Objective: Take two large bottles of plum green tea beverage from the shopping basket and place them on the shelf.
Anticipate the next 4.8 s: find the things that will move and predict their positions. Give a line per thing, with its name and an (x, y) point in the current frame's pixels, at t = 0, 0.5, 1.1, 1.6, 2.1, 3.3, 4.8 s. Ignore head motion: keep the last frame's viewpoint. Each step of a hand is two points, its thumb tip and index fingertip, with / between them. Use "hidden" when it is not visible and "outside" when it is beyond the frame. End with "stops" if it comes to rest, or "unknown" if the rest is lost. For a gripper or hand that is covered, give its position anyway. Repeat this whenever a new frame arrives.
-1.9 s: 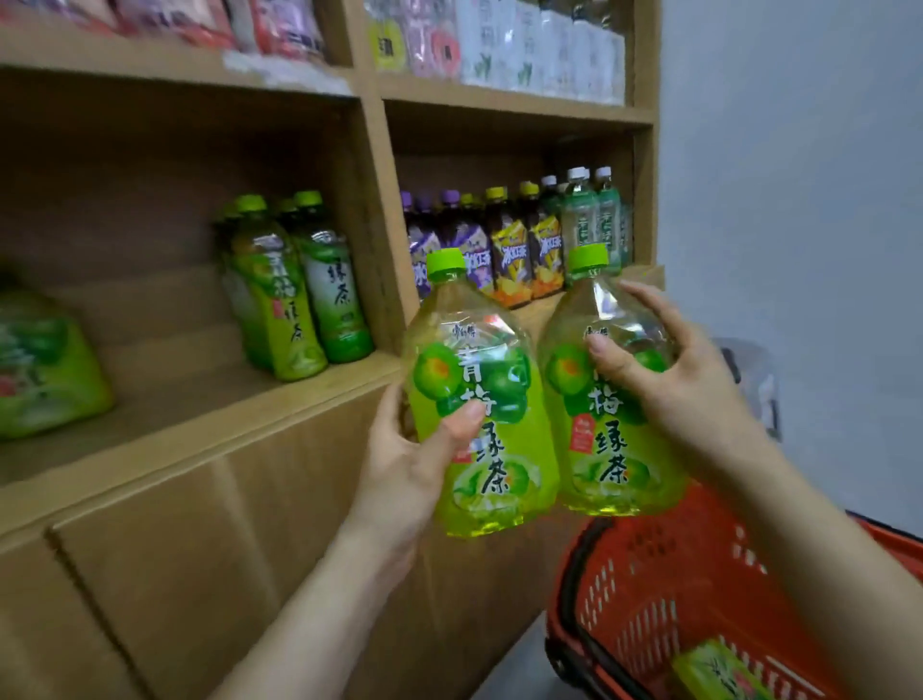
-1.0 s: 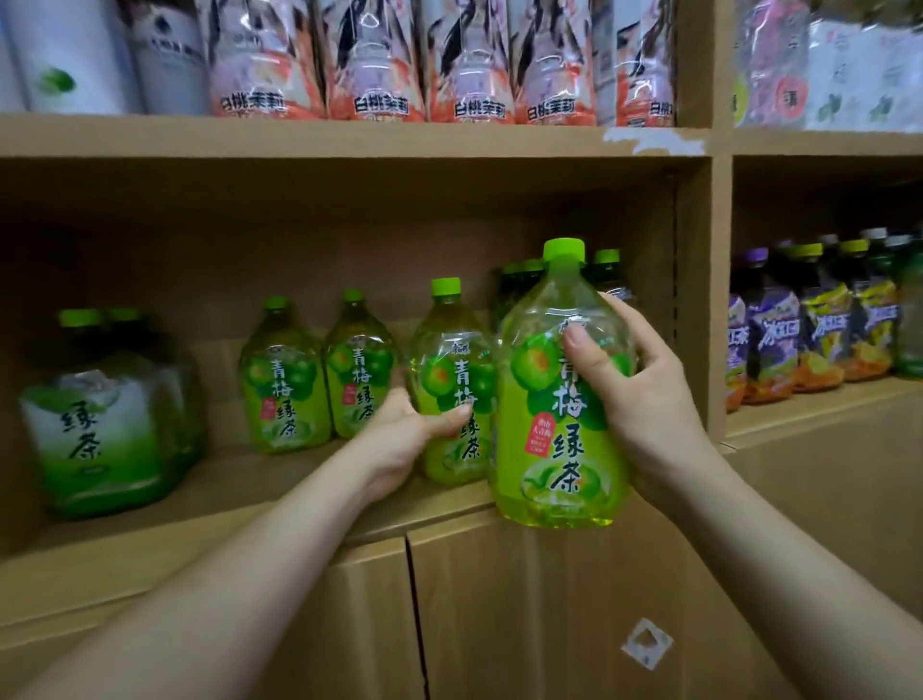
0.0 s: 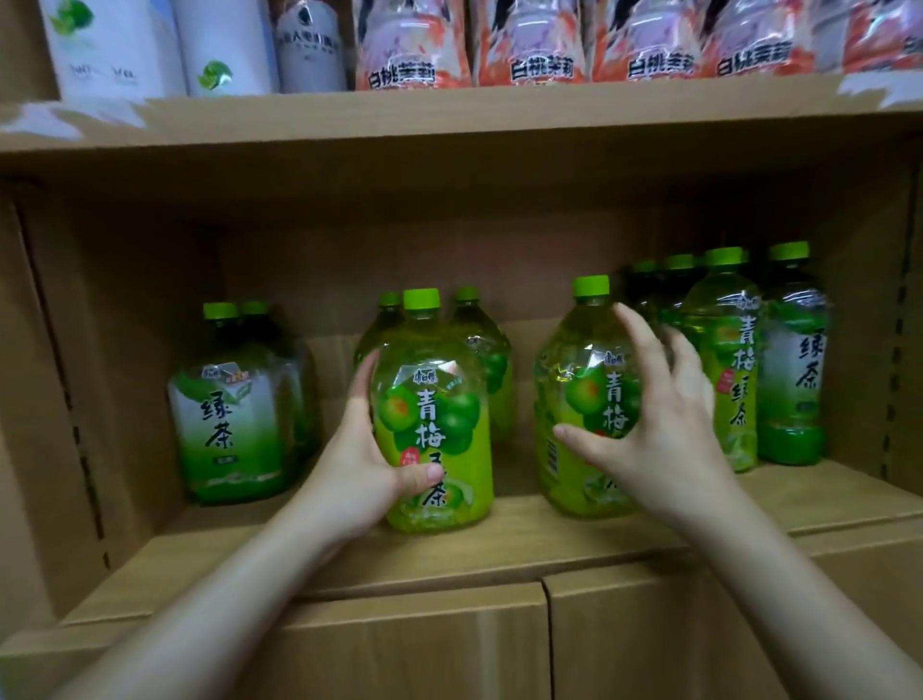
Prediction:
large plum green tea bottle: (430, 426) (446, 419) (446, 419) (455, 409) (453, 411) (379, 400) hidden
large plum green tea bottle: (594, 408) (593, 399) (556, 377) (544, 368) stops
left hand: (448, 478)/(388, 344) (599, 497)/(620, 395) (489, 429)/(505, 340) (497, 427)/(423, 315) (467, 449)/(405, 343) (394, 429)/(369, 377) outside
right hand: (548, 432)/(606, 306) (577, 461)/(620, 315) (560, 416)/(578, 310) (549, 408)/(571, 322) (496, 386)/(502, 360) (420, 441)/(393, 346) unknown

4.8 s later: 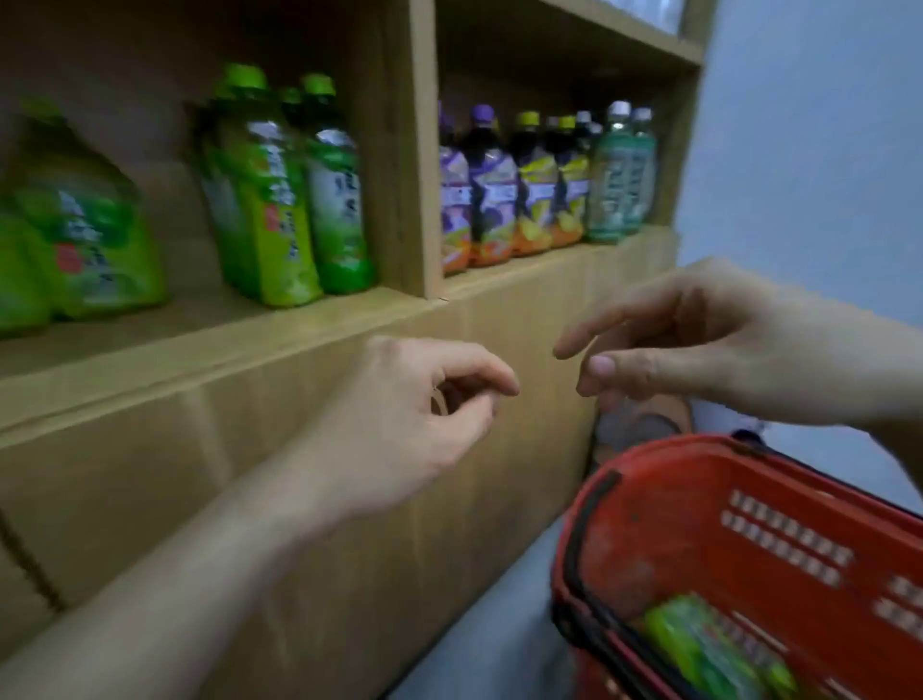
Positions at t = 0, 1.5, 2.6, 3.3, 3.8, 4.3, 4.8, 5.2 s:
large pale-label grape green tea bottle: hidden (830, 652) (710, 495) (672, 492) (658, 487) (610, 462) (249, 241) (23, 261)
large plum green tea bottle: hidden outside outside outside (719, 614) (804, 459) (475, 240) (261, 232)
left hand: (496, 398)/(522, 401) (904, 639)/(828, 535) (754, 507)/(687, 443) (711, 499)/(650, 453) (690, 491)/(647, 459) (636, 463)/(604, 432) (280, 234)/(201, 188) (48, 242)/outside
right hand: (598, 371)/(544, 352) (821, 521)/(821, 547) (731, 465)/(712, 431) outside/(669, 652) (725, 669)/(697, 549) (834, 506)/(739, 392) (561, 296)/(439, 165) (350, 258)/(197, 147)

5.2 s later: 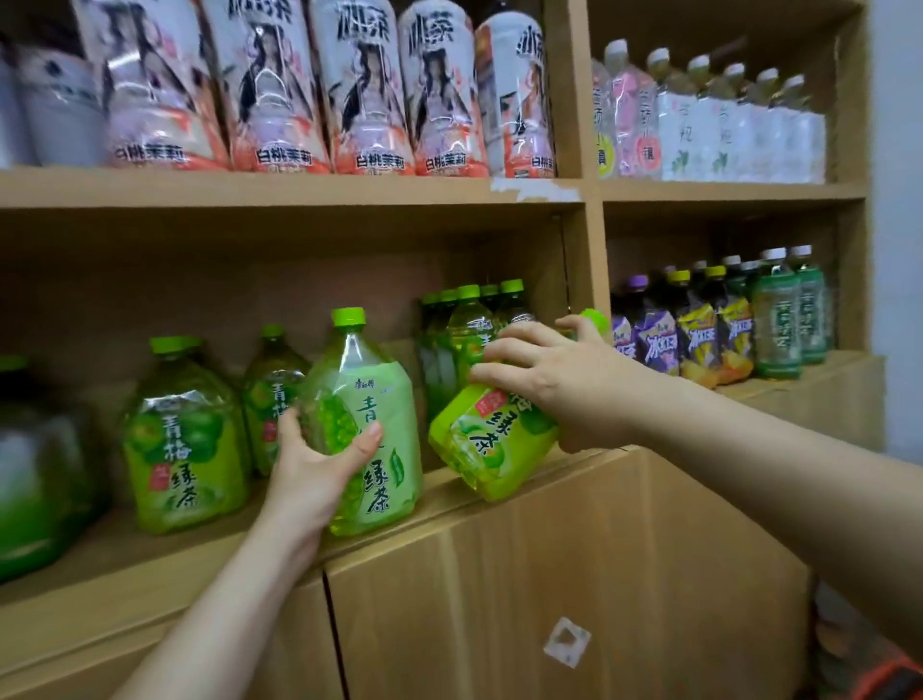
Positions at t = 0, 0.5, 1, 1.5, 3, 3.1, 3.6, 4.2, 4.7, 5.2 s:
large pale-label grape green tea bottle: (361, 436) (349, 435) (349, 435) (348, 433) (300, 420) (292, 421) (282, 419) stops
large plum green tea bottle: (508, 419) (492, 423) (500, 413) (489, 413) (492, 402) (492, 402) (492, 402) (492, 402) (486, 403) (403, 414)
left hand: (383, 428)/(318, 393) (517, 476)/(438, 370) (505, 503)/(427, 402) (372, 453)/(279, 378) (220, 465)/(135, 407) (222, 478)/(163, 439) (218, 476)/(165, 436) (351, 479)/(362, 467) (496, 463)/(433, 377) (401, 459)/(366, 422)
right hand: (561, 430)/(468, 362) (533, 436)/(445, 380) (504, 453)/(545, 345) (493, 407)/(513, 334) (281, 456)/(345, 395) (270, 454)/(333, 394) (275, 466)/(312, 408) (395, 400)/(400, 359) (485, 420)/(505, 368) (389, 427)/(432, 385)

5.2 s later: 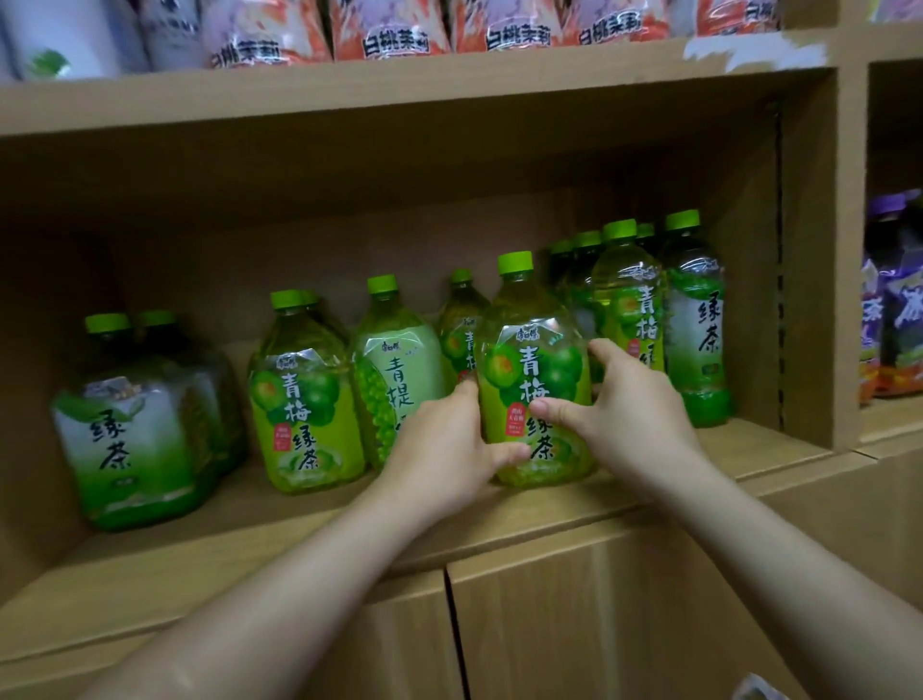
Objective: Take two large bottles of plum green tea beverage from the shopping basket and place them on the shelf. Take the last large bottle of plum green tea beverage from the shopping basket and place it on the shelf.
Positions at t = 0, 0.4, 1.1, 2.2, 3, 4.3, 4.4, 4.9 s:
large plum green tea bottle: (532, 385) (497, 371) (488, 368) hidden hidden hidden hidden hidden
left hand: (534, 442)/(490, 393) (430, 435)/(441, 363) (421, 441)/(446, 364) outside unknown
right hand: (521, 402)/(573, 351) (487, 383)/(530, 343) (489, 405)/(491, 310) unknown

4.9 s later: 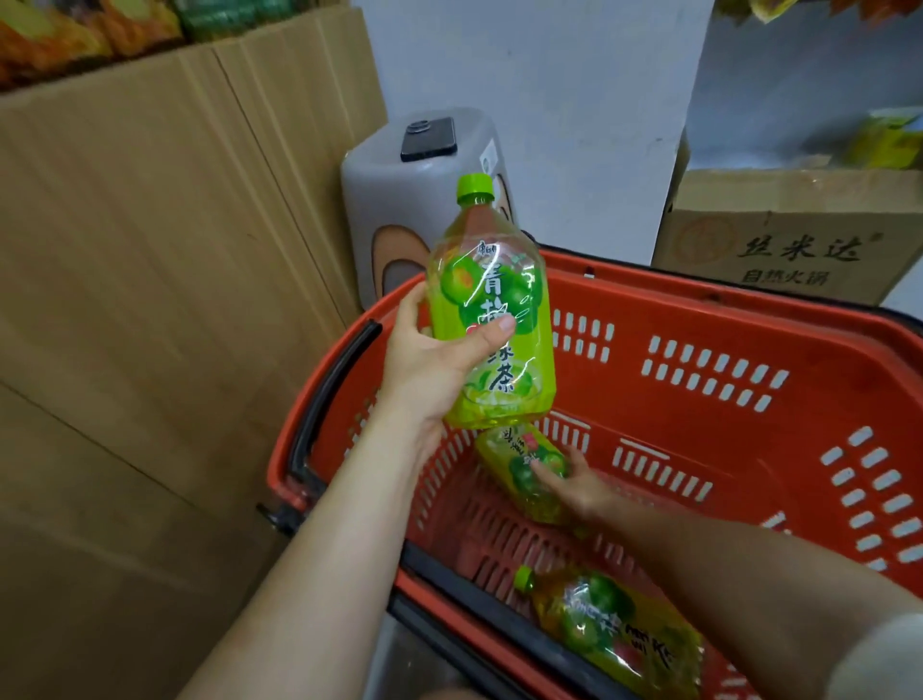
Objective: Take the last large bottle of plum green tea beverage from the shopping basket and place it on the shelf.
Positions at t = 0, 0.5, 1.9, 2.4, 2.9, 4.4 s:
left hand: (517, 332)/(453, 285) (505, 316)/(439, 275) unknown
right hand: (521, 462)/(560, 445) (524, 410)/(544, 429) unknown

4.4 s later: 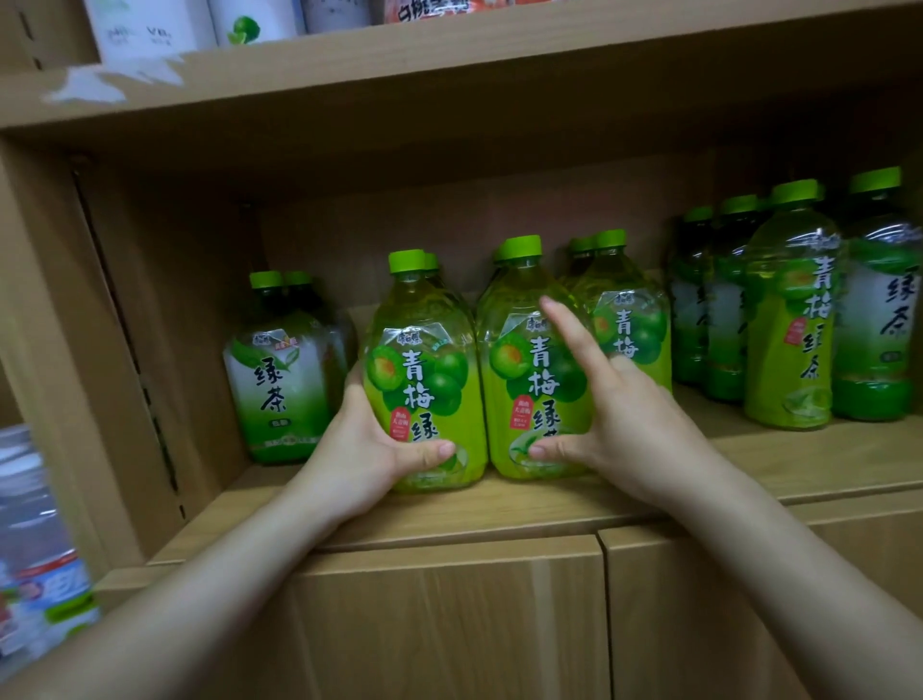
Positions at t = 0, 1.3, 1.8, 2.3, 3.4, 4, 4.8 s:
large plum green tea bottle: hidden hidden hidden hidden hidden outside (685, 366)

